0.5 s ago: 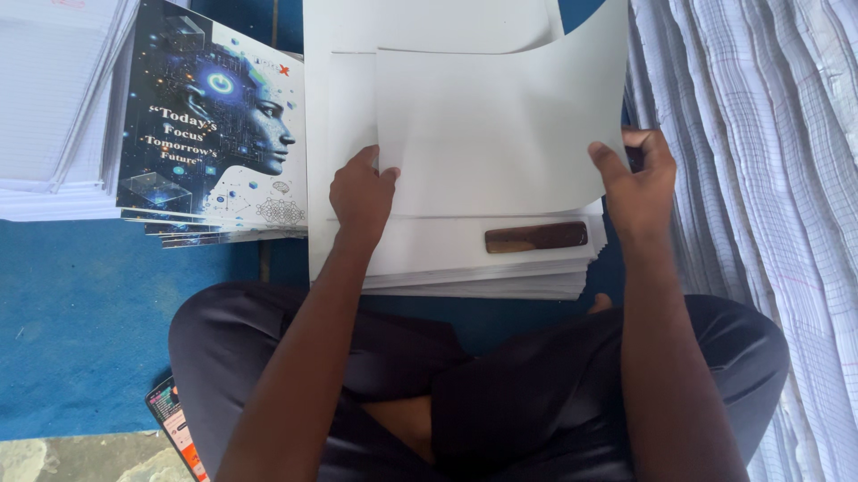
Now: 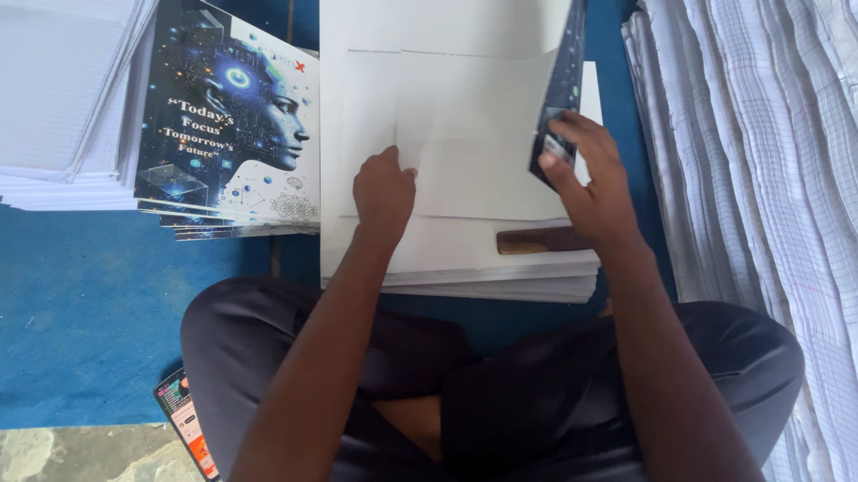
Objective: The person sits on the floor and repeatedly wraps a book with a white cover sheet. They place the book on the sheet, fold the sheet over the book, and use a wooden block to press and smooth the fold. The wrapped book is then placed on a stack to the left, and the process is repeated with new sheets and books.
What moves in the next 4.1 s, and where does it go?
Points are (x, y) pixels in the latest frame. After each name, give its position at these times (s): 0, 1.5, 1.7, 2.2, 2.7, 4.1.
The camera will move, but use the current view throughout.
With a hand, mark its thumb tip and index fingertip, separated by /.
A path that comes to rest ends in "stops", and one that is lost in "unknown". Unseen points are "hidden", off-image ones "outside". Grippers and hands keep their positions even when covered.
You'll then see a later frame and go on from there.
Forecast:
white cover sheet with dark blue printed side: (509, 127) (468, 119) (467, 121) stops
left hand: (412, 174)/(395, 165) (418, 157)/(401, 167) (413, 159)/(390, 140) (405, 155)/(384, 145) (394, 158)/(384, 152) (448, 182)/(417, 143)
right hand: (544, 158)/(552, 125) (498, 123)/(517, 85) (498, 125)/(516, 87) (489, 127)/(509, 89) (487, 132)/(506, 94) (458, 153)/(500, 109)

